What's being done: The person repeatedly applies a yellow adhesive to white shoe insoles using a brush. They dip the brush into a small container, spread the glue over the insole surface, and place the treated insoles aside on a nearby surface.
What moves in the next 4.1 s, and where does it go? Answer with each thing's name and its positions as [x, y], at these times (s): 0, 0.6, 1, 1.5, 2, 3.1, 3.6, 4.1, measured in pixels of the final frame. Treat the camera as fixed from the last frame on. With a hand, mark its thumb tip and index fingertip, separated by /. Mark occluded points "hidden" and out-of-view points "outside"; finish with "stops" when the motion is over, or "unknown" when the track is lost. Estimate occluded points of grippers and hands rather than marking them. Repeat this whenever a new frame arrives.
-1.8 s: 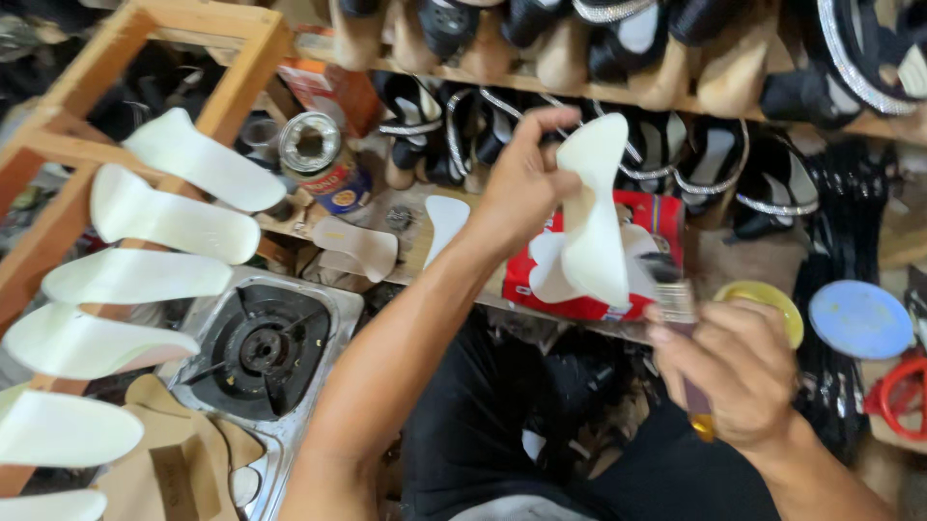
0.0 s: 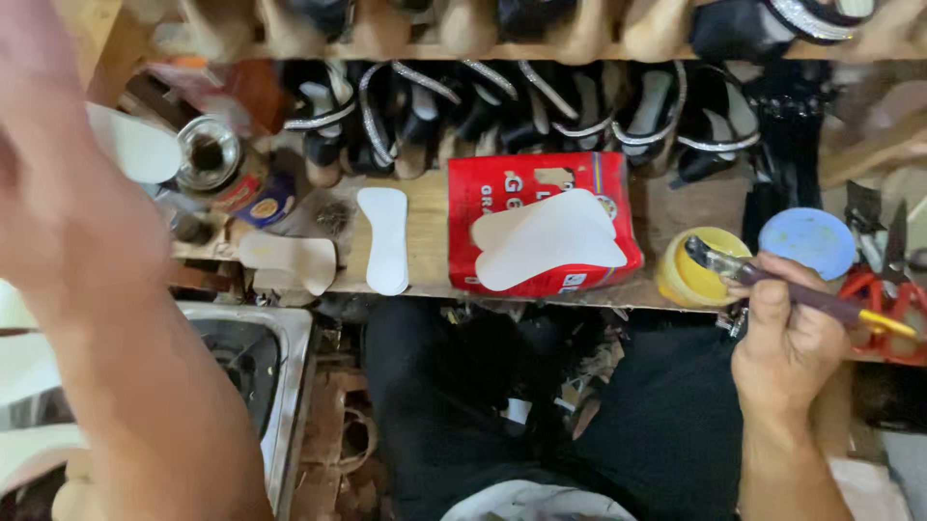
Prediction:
glue brush with purple and yellow handle: [797, 294] [747, 281] [668, 224] [604, 205] [621, 219] [740, 273] [794, 258] [736, 255]
white shoe insole: [547, 240] [555, 219] [553, 220] [544, 221] [547, 217] [563, 211] [567, 212] [559, 216]
left hand: [292, 156]/[235, 75] [497, 235]/[498, 225] [510, 190]/[509, 173] [509, 227]/[516, 209] [507, 251]/[508, 237] [553, 224]/[558, 212] [563, 230]/[558, 220] [563, 239]/[571, 210]
right hand: [770, 282]/[767, 260] [715, 276]/[723, 253] [614, 246]/[651, 191] [602, 211]/[591, 182] [622, 232]/[606, 202] [725, 273]/[728, 243] [761, 254]/[756, 231] [712, 252]/[697, 237]

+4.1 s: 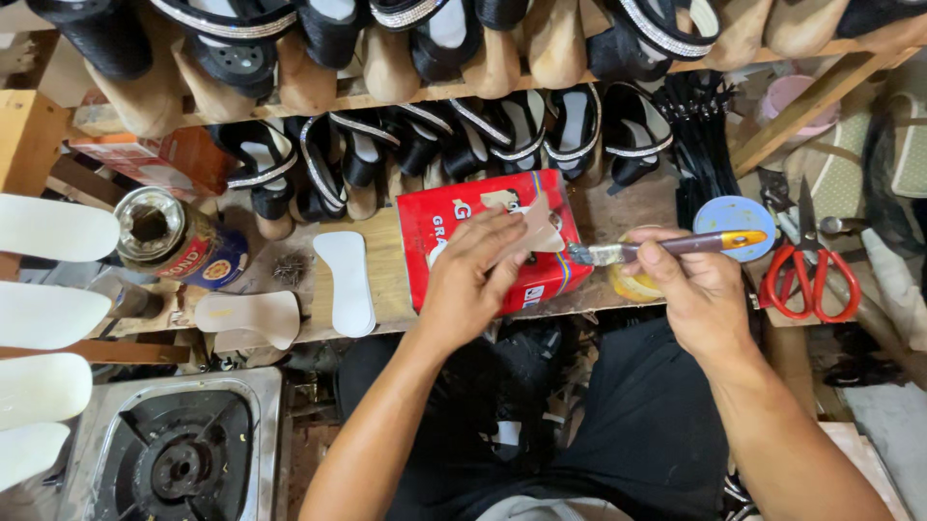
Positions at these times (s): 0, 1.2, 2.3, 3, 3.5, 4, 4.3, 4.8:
glue brush with purple and yellow handle: [669, 247] [665, 249] [556, 218] [559, 229] [561, 234] [720, 241] [694, 244] [751, 255]
left hand: [514, 257]/[516, 229] [410, 272]/[393, 241] [457, 279]/[455, 268] [446, 253]/[450, 245] [444, 277]/[449, 262] [452, 292]/[445, 254] [442, 291]/[435, 257] [438, 298]/[433, 271]
right hand: [648, 248]/[633, 236] [649, 253]/[635, 242] [555, 235]/[536, 204] [562, 245]/[539, 212] [561, 251]/[541, 214] [685, 243]/[689, 229] [668, 248]/[679, 245] [720, 257]/[717, 265]

